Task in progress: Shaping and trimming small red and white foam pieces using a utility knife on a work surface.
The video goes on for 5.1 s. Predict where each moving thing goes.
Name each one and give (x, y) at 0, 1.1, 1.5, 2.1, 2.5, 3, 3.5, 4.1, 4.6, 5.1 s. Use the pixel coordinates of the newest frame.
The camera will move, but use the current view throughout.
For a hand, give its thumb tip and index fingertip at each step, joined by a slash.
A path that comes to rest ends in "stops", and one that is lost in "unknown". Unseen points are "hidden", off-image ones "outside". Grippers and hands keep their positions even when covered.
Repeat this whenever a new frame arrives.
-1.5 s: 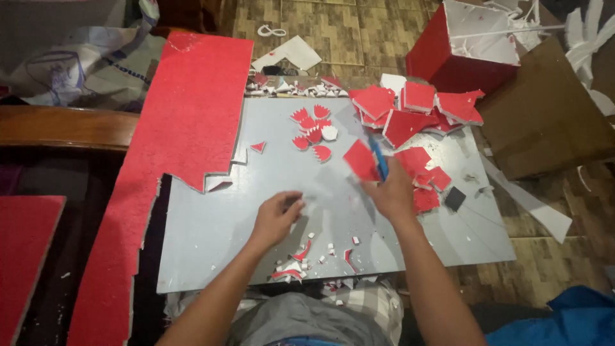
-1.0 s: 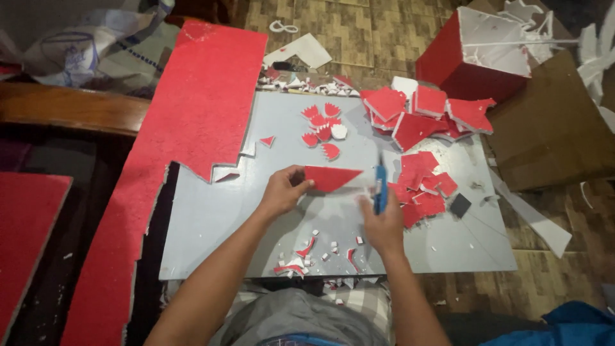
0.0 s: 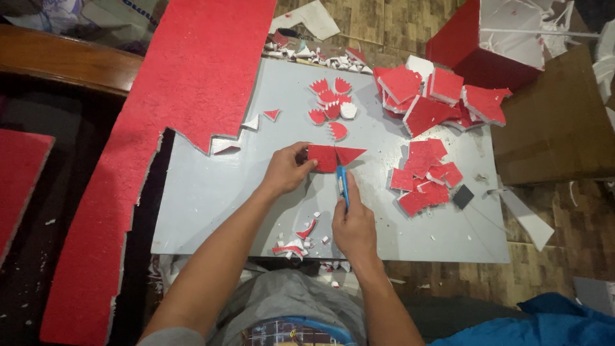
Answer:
blue utility knife: (342, 183) (334, 179) (330, 171) (335, 178) (335, 182) (332, 188) (348, 221) (367, 199) (362, 194) (354, 189)
small red foam piece: (329, 159) (326, 161) (326, 162) (326, 162) (326, 162) (325, 163) (308, 152) (316, 150) (323, 159) (325, 157)
left hand: (316, 163)/(313, 149) (317, 165)/(316, 152) (317, 168)/(317, 155) (317, 172)/(317, 159) (318, 171)/(316, 160) (318, 172)/(318, 161) (311, 161)/(311, 145) (311, 158)/(312, 146) (311, 166)/(312, 153) (313, 165)/(311, 155)
right hand: (343, 200)/(350, 172) (338, 204)/(341, 177) (336, 195)/(337, 166) (341, 202)/(340, 176) (339, 204)/(341, 180) (337, 211)/(339, 186) (351, 243)/(353, 215) (364, 218)/(371, 192) (362, 211)/(367, 189) (355, 205)/(363, 180)

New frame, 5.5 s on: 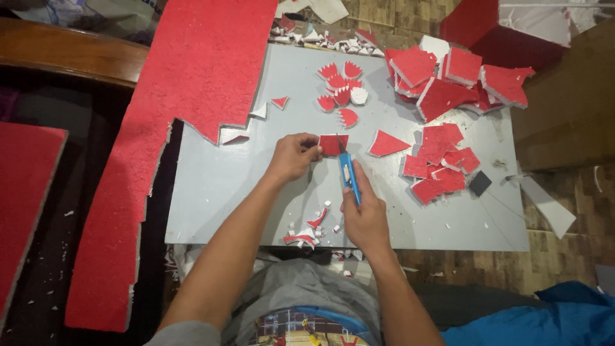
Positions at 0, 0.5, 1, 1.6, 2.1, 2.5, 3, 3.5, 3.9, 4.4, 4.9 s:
blue utility knife: (348, 174) (379, 171) (337, 173) (330, 168) (337, 163) (336, 162) (336, 165) (337, 166) (335, 163) (337, 167) (337, 172)
right hand: (350, 190)/(355, 163) (375, 188)/(385, 160) (336, 193)/(341, 162) (333, 191)/(337, 163) (337, 178)/(342, 155) (337, 173)/(342, 152) (339, 176)/(341, 155) (340, 177)/(343, 155) (338, 172)/(341, 152) (339, 177)/(340, 157) (340, 182)/(342, 160)

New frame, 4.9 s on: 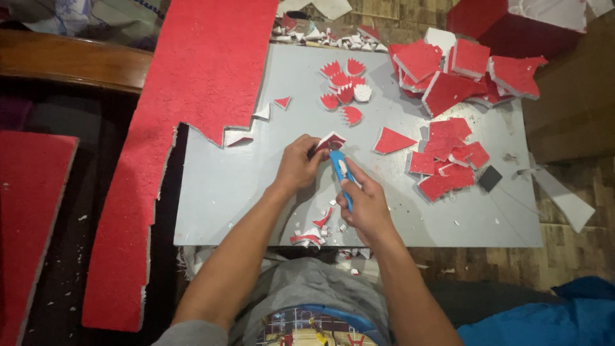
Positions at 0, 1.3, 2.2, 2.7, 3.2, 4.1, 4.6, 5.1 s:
blue utility knife: (341, 170) (377, 177) (356, 166) (366, 169) (342, 169) (334, 157) (348, 171) (343, 170)
left hand: (327, 151)/(325, 148) (324, 147)/(323, 132) (326, 148)/(325, 142) stops
right hand: (344, 181)/(346, 158) (375, 190)/(380, 172) (355, 184)/(359, 161) (364, 183)/(372, 157) (345, 185)/(346, 159) (340, 181)/(340, 154) (351, 186)/(354, 163) (347, 185)/(350, 162)

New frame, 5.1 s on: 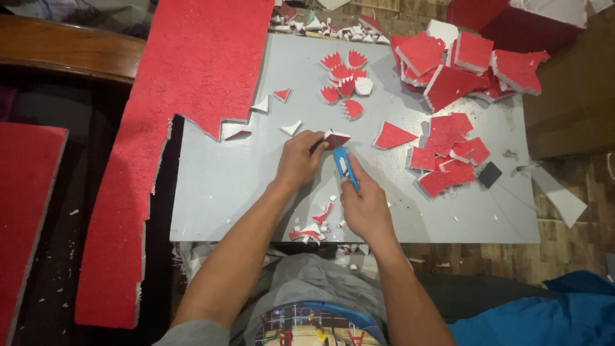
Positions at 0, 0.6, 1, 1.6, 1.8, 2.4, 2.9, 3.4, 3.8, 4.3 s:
blue utility knife: (345, 166) (368, 159) (359, 164) (347, 164) (347, 165) (340, 150) (356, 173) (353, 168) (349, 163) (381, 158)
right hand: (349, 182)/(352, 158) (367, 181)/(375, 150) (356, 186)/(363, 152) (352, 181)/(352, 155) (351, 182)/(352, 155) (346, 171)/(345, 149) (365, 192)/(364, 168) (358, 185)/(357, 163) (356, 177)/(355, 159) (380, 177)/(388, 151)

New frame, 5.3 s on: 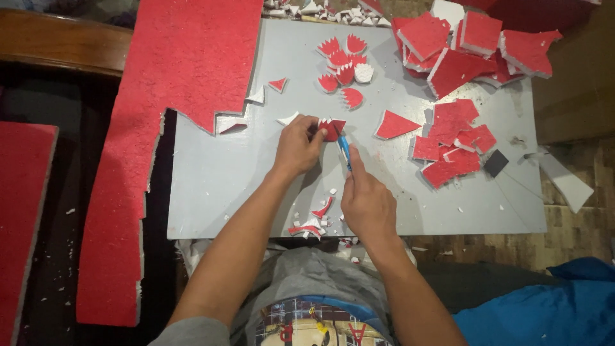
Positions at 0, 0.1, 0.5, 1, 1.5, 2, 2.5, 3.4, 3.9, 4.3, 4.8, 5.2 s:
blue utility knife: (345, 151) (344, 151) (339, 141) (358, 155) (355, 156) (345, 147) (373, 157) (347, 150) (340, 141) (364, 167) (358, 161) (354, 156)
right hand: (354, 174)/(353, 148) (353, 174)/(353, 146) (349, 165)/(348, 140) (365, 175)/(368, 150) (360, 171)/(361, 150) (349, 163)/(348, 141) (374, 181)/(379, 151) (354, 171)/(354, 146) (349, 165)/(348, 141) (370, 185)/(373, 159) (363, 176)/(364, 155) (358, 169)/(357, 149)

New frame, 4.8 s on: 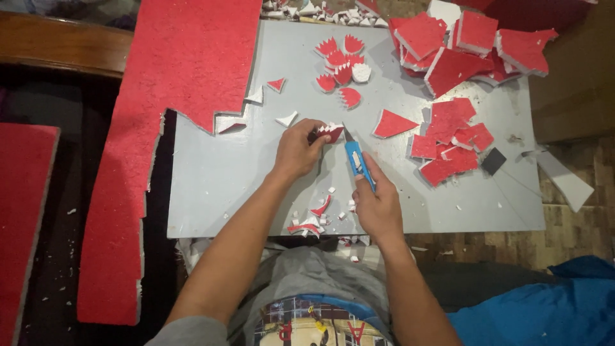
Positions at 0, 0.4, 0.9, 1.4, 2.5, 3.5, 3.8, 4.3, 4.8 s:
blue utility knife: (357, 162) (354, 157) (351, 158) (369, 162) (353, 161) (344, 152) stops
right hand: (363, 177)/(364, 157) (357, 170)/(357, 150) (356, 173)/(355, 152) (371, 178)/(374, 156) (359, 185)/(361, 156) (350, 177)/(351, 150) (352, 174)/(351, 148) (352, 178)/(351, 150) (349, 178)/(348, 150)

